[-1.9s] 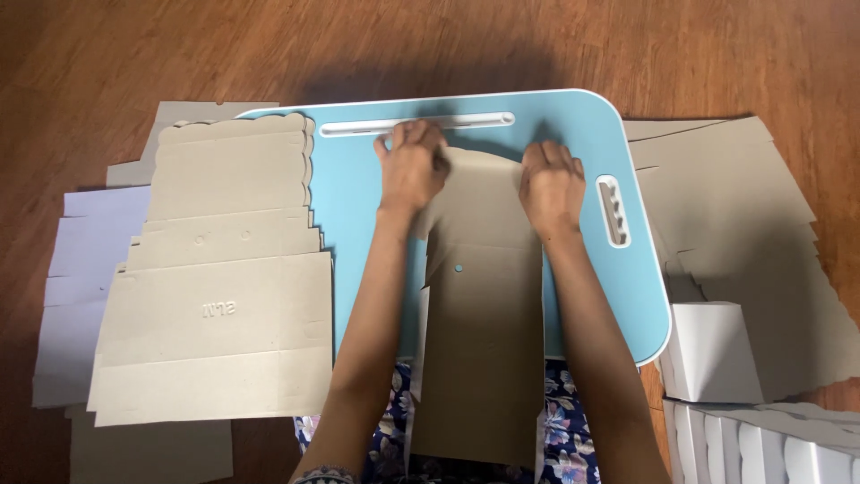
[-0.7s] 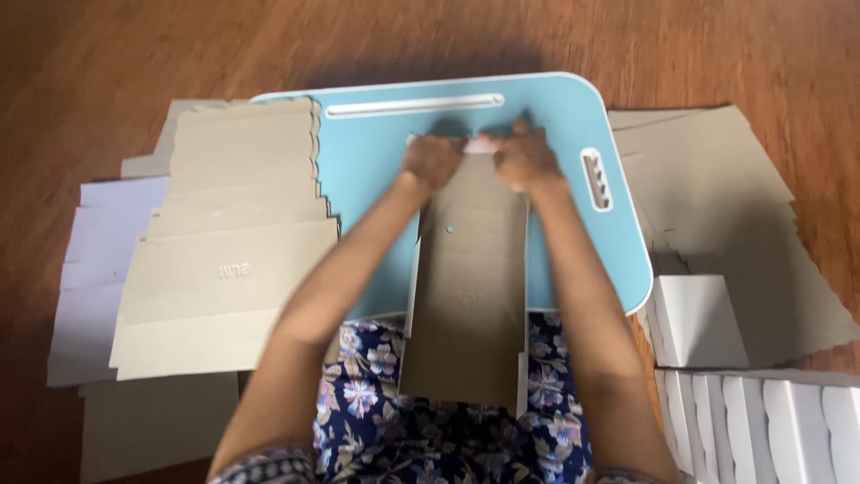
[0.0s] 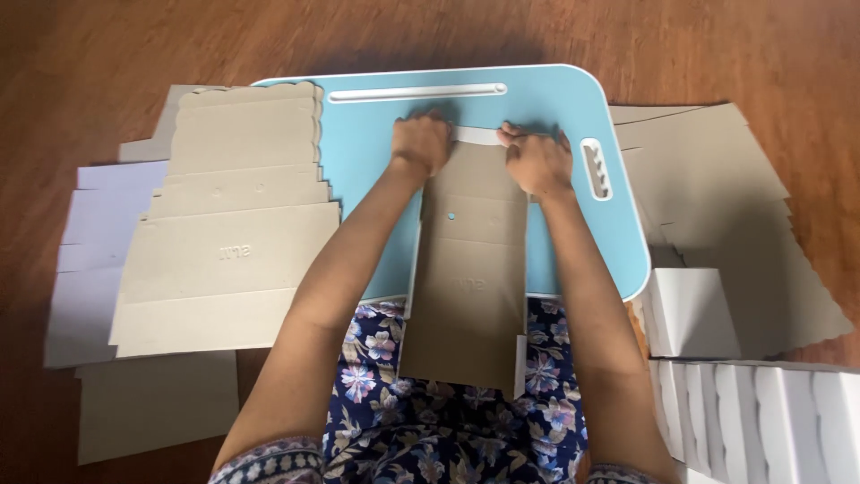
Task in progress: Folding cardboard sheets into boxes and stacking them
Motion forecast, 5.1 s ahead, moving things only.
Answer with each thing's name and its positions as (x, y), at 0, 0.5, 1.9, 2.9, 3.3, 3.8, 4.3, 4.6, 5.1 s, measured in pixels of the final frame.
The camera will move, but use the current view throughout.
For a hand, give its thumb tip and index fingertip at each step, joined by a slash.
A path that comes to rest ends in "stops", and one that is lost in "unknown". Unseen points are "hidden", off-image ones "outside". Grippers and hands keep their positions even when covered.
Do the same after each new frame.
brown and white cardboard box blank: (470, 242) (505, 232) (482, 213) (518, 163) (483, 168) (478, 163) (481, 158) stops
left hand: (447, 134)/(439, 139) (429, 136)/(418, 131) (415, 185)/(427, 155) (408, 271)/(404, 242) (465, 276)/(468, 236) (477, 288)/(474, 237) (469, 257)/(481, 235) (475, 255)/(478, 239) (444, 258)/(442, 247)
right hand: (510, 148)/(498, 140) (582, 151)/(578, 148) (478, 219)/(490, 99) (511, 197)/(495, 183) (473, 241)/(458, 200) (468, 279)/(479, 230) (489, 256)/(484, 244) (486, 243)/(484, 237) (513, 259)/(528, 245)

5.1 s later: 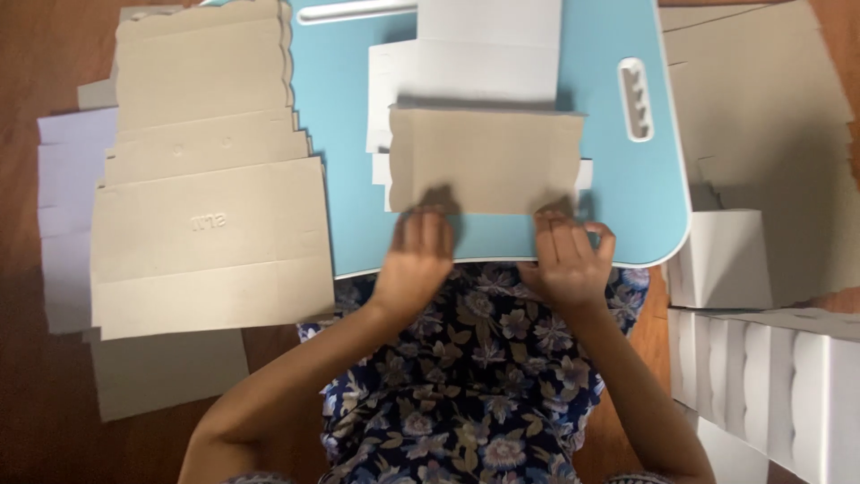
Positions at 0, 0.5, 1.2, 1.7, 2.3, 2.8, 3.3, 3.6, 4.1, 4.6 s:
brown and white cardboard box blank: (484, 108) (484, 116) (596, 127) (503, 168) (496, 180) (498, 184) (497, 170) (498, 154) (502, 148) (499, 160)
left hand: (438, 234)/(436, 221) (424, 250)/(363, 194) (358, 230)/(305, 195) (397, 197)/(364, 139) (410, 233)/(367, 177) (401, 304)/(457, 311) (391, 251)/(367, 230) (415, 233)/(391, 204) (465, 265)/(490, 242) (491, 257)/(505, 251)
right hand: (519, 236)/(537, 218) (557, 256)/(596, 215) (694, 201)/(726, 230) (606, 104)/(623, 100) (589, 118)/(627, 75) (619, 308)/(555, 282) (608, 261)/(609, 266) (584, 227)/(599, 242) (542, 259)/(542, 253) (505, 252)/(504, 250)

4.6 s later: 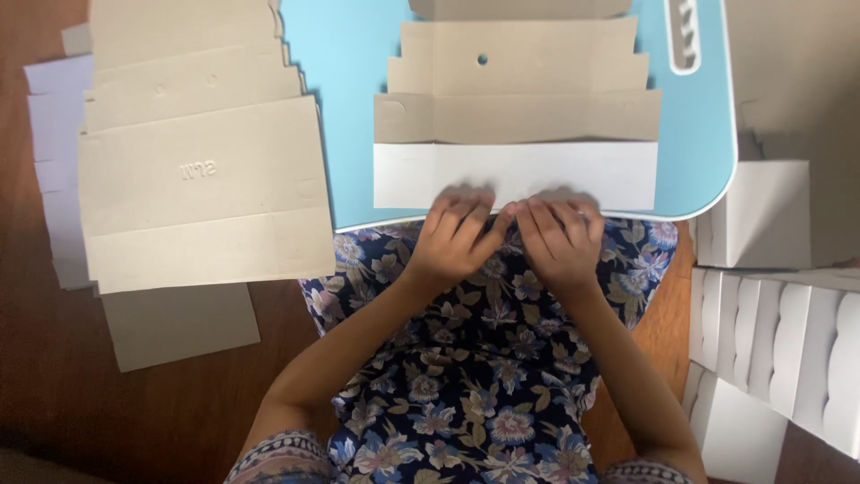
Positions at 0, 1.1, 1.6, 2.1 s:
brown and white cardboard box blank: (516, 97) (515, 122) stops
left hand: (504, 210)/(520, 204) (455, 209)/(443, 192) (458, 221)/(484, 195) (423, 197)/(446, 173)
right hand: (519, 206)/(518, 203) (605, 202)/(602, 191) (547, 211)/(552, 196) (629, 196)/(624, 171)

